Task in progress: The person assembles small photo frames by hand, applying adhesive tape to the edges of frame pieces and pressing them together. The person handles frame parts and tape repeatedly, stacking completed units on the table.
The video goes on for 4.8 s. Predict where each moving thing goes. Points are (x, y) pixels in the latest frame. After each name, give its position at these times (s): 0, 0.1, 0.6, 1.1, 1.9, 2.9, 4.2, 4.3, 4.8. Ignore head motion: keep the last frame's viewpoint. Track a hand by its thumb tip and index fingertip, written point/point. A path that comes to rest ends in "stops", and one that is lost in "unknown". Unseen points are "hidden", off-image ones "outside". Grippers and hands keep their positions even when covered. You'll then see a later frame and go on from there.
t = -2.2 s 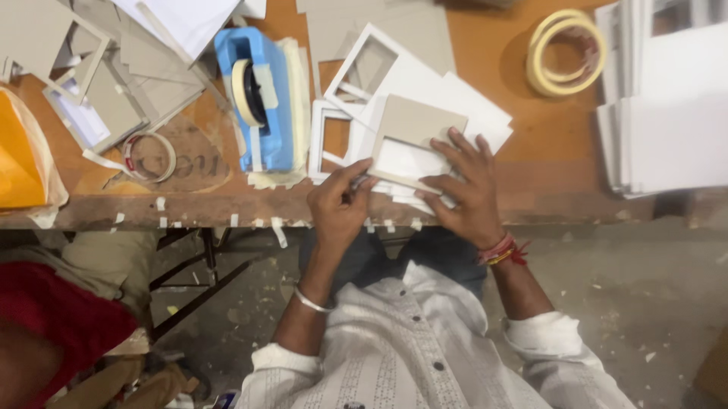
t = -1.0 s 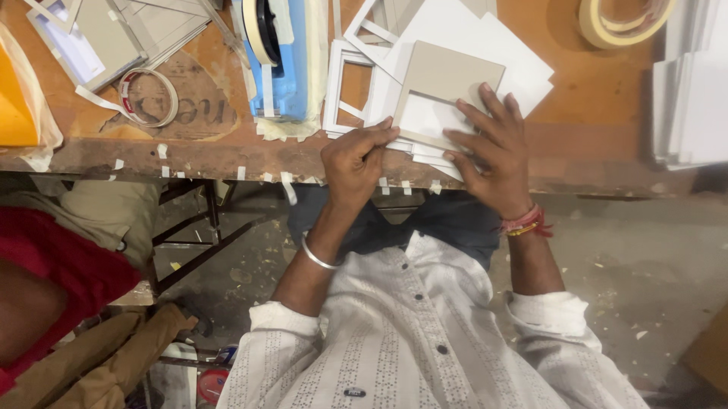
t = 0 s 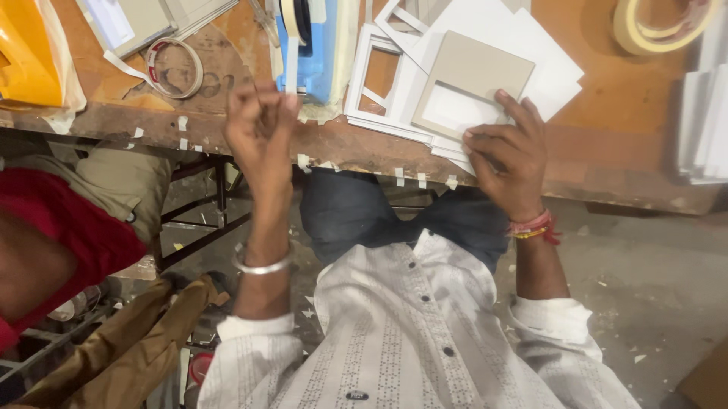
small piece of white tape: hidden hidden hidden (354, 141) (412, 131) (407, 146) (411, 132) (411, 134) (411, 140)
short strip of white tape: hidden hidden (230, 59) (313, 114) (361, 75) (371, 100) (367, 95) (368, 97) (377, 101)
left hand: (296, 98)/(292, 101) (294, 108)/(289, 112) (293, 83)/(243, 57) (357, 144)/(315, 111) (414, 128)/(356, 77) (406, 148)/(367, 101) (409, 133)/(358, 92) (410, 133)/(359, 92) (410, 131)/(375, 97)

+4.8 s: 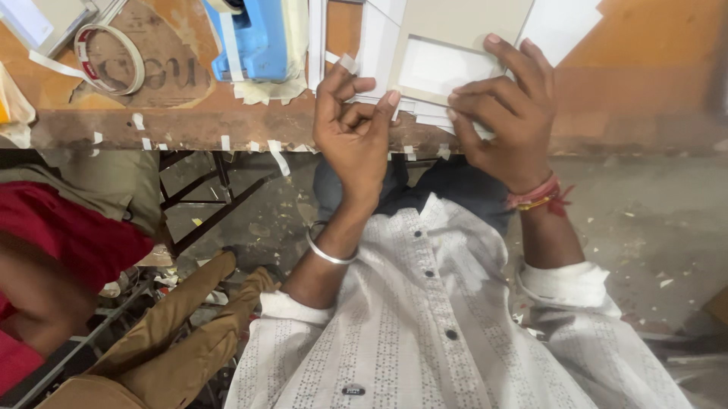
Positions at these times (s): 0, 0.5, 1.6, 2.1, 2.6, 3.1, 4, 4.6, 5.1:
beige photo frame with window: (458, 43) (454, 42) (407, 113) (405, 163) (463, 101) (476, 25) (447, 35) (445, 35) (445, 49)
small piece of white tape: (395, 107) (391, 107) (365, 167) hidden hidden hidden hidden hidden hidden
short strip of white tape: (347, 64) (353, 65) (329, 147) (320, 216) (332, 113) (390, 71) (428, 107) hidden hidden
left hand: (393, 96)/(344, 58) (388, 104)/(349, 64) (360, 161)/(326, 141) (371, 200)/(311, 187) (407, 138)/(335, 110) (427, 96)/(388, 51) (397, 95)/(420, 80) (382, 84)/(408, 58) (380, 98)/(396, 72)
right hand: (446, 103)/(452, 101) (412, 102)/(419, 93) (382, 158)/(377, 154) (401, 225)/(405, 202) (421, 170)/(426, 153) (469, 107)/(502, 45) (435, 97)/(451, 61) (447, 105)/(458, 52) (452, 113)/(466, 73)

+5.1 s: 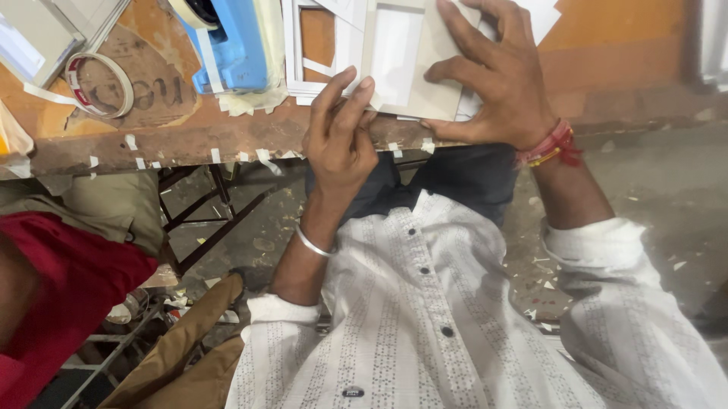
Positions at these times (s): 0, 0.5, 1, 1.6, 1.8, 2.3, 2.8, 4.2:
beige photo frame with window: (419, 57) (417, 65) (418, 69) (418, 132) (414, 193) (426, 124) (445, 58) (446, 74)
left hand: (360, 110)/(370, 85) (408, 135)/(408, 139) (417, 125)/(416, 142) (430, 184)/(422, 178) (438, 221)/(414, 186) (407, 191)/(400, 181) (373, 34)/(346, 7) (374, 122)/(377, 114)
right hand: (433, 118)/(442, 78) (429, 125)/(439, 87) (431, 125)/(440, 94) (451, 202)/(442, 157) (475, 250)/(451, 211) (412, 203)/(440, 169) (435, 192)/(460, 167) (432, 135)/(433, 91)

